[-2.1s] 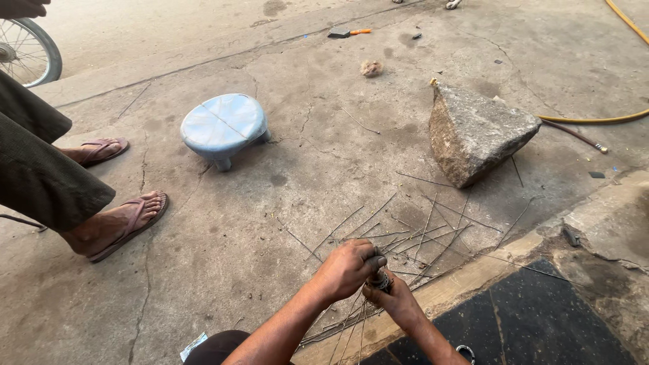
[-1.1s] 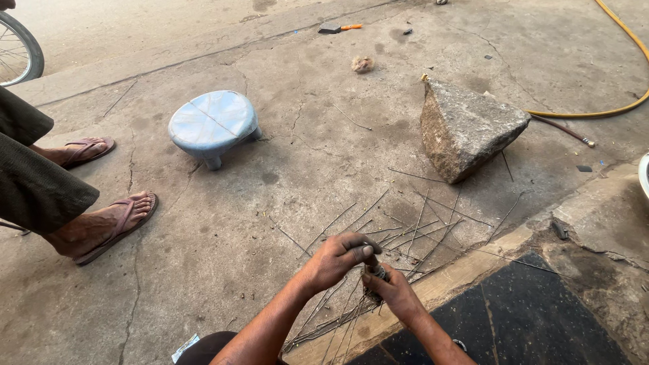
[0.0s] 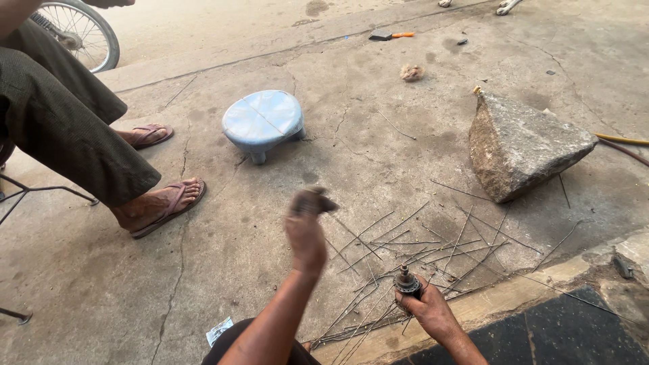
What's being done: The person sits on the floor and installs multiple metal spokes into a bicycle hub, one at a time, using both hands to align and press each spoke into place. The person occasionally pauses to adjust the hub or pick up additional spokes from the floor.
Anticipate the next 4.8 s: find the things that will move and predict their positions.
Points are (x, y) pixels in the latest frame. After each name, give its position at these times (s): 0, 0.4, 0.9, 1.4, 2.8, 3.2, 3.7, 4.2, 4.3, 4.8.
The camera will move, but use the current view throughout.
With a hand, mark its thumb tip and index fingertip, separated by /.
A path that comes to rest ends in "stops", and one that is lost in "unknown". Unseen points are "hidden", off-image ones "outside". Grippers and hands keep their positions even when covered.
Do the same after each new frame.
metal bicycle hub: (408, 287) (410, 282) (407, 281) (407, 289) (391, 288) (388, 268) (390, 264) (409, 285) (411, 286) (412, 281)
thin metal spoke: hidden hidden hidden hidden hidden hidden outside (459, 271) (470, 260) (448, 236)
left hand: (317, 196)/(332, 200) (383, 242)/(379, 238) (385, 289)/(397, 273) (416, 309)/(408, 276) (394, 287)/(399, 281) (399, 265)/(391, 263) (403, 258)/(390, 256) (416, 283)/(413, 276) (416, 285)/(415, 278) (420, 279)/(417, 274)
right hand: (397, 294)/(399, 291) (397, 289)/(400, 286) (394, 286)/(398, 279) (400, 304)/(402, 296) (549, 267)/(552, 265) (481, 277)/(483, 267) (377, 333)/(371, 315) (434, 285)/(428, 277) (430, 287)/(423, 277) (433, 287)/(444, 255)

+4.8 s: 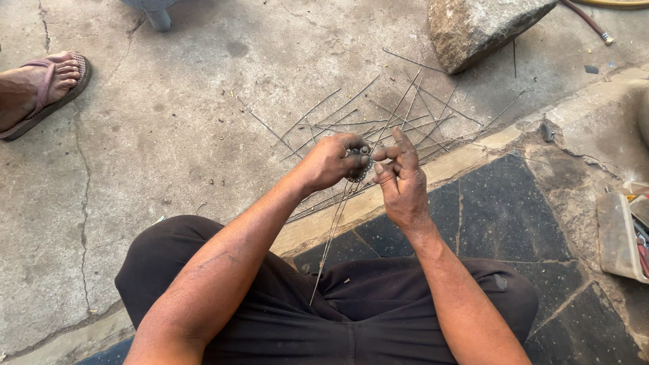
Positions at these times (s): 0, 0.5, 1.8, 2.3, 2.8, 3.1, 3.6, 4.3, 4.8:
metal bicycle hub: (359, 161) (336, 134) (345, 144) (347, 153) (340, 149) (329, 130) (268, 92) (293, 108) (297, 117)
thin metal spoke: (398, 109) (362, 71) (376, 88) (343, 86) (312, 84) (290, 89) hidden hidden hidden
left hand: (366, 158)/(364, 153) (349, 124)/(335, 124) (354, 136)/(349, 134) (348, 142)/(351, 139) (323, 124)/(331, 123) (306, 106)/(316, 103) (228, 63)/(239, 61) (277, 78)/(282, 72) (274, 89)/(282, 87)
right hand: (380, 165)/(393, 130) (344, 212)/(344, 184) (374, 173)/(366, 145) (357, 176)/(365, 140) (350, 175)/(365, 152) (363, 166)/(366, 165) (619, 144)/(611, 135) (613, 123)/(639, 108) (392, 202)/(399, 185)

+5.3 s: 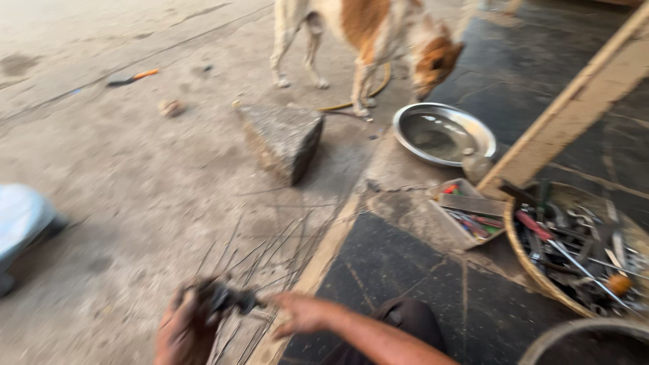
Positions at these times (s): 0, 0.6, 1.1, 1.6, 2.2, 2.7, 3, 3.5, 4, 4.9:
metal bicycle hub: (229, 298) (156, 286) (189, 284) (196, 285) (185, 297) (196, 303) (199, 304) (208, 307) (231, 306) (259, 281)
left hand: (187, 293)/(199, 279) (96, 294)/(118, 280) (141, 286)/(156, 274) (159, 282)/(167, 271) (144, 287)/(155, 276) (160, 292)/(171, 284) (165, 291)/(177, 283) (165, 292)/(184, 284) (187, 292)/(208, 289) (225, 283)/(237, 300)
right hand: (273, 339)/(264, 297) (286, 299)/(290, 294) (383, 205)/(377, 205) unknown

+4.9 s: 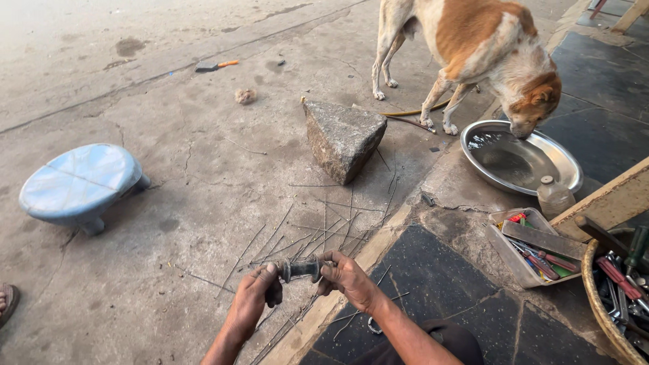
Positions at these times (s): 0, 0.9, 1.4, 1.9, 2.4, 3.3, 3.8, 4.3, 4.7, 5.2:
metal bicycle hub: (301, 270) (292, 267) (288, 270) (278, 268) (275, 269) (271, 271) (281, 272) (393, 270) (408, 309) (408, 309)
left hand: (271, 264)/(278, 283) (261, 262)/(268, 284) (263, 260)/(268, 284) (262, 259)/(270, 281) (268, 259)/(276, 280) (266, 257)/(277, 278) (271, 261)/(279, 284) (291, 307)/(275, 300) (285, 317)/(270, 310) (275, 359)/(252, 327)
right hand: (323, 270)/(317, 262) (316, 281)/(315, 262) (324, 277)/(318, 270) (323, 276)/(319, 264) (327, 274)/(322, 260) (330, 268)/(321, 263) (328, 261)/(320, 278) (409, 248)/(425, 259) (378, 251)/(386, 242) (352, 315)/(348, 306)

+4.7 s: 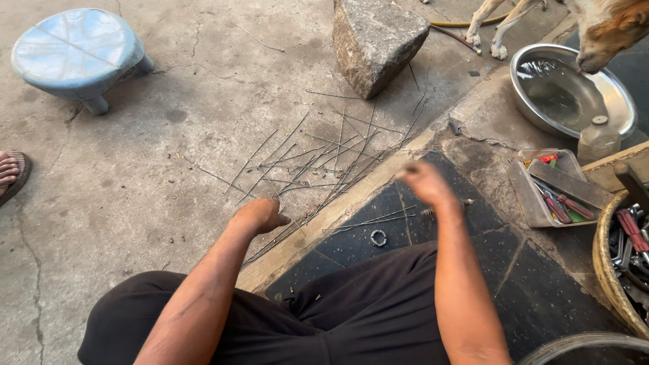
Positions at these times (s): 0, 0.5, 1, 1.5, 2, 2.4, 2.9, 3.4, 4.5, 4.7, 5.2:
bunch of metal spokes: (284, 235) (284, 235) (287, 229) (291, 224) (294, 222) (297, 221) (297, 218) (306, 188) (310, 197) (295, 191) (303, 189)
left hand: (291, 221)/(276, 213) (277, 255)/(257, 225) (272, 237)/(274, 234) (275, 237)/(274, 237) (277, 239)/(279, 237) (282, 236)/(282, 234) (290, 231)/(295, 226) (316, 195)/(310, 197) (331, 191)/(333, 191) (311, 172)/(319, 170) (317, 184)/(325, 179)
right hand: (393, 172)/(401, 164) (354, 228)/(351, 220) (336, 223)/(337, 218) (335, 222)/(339, 218) (333, 207)/(336, 202) (334, 208)/(338, 203) (334, 204)/(337, 197) (338, 175)/(338, 172) (332, 175)/(330, 182) (337, 163)/(327, 170) (315, 193)/(305, 192)

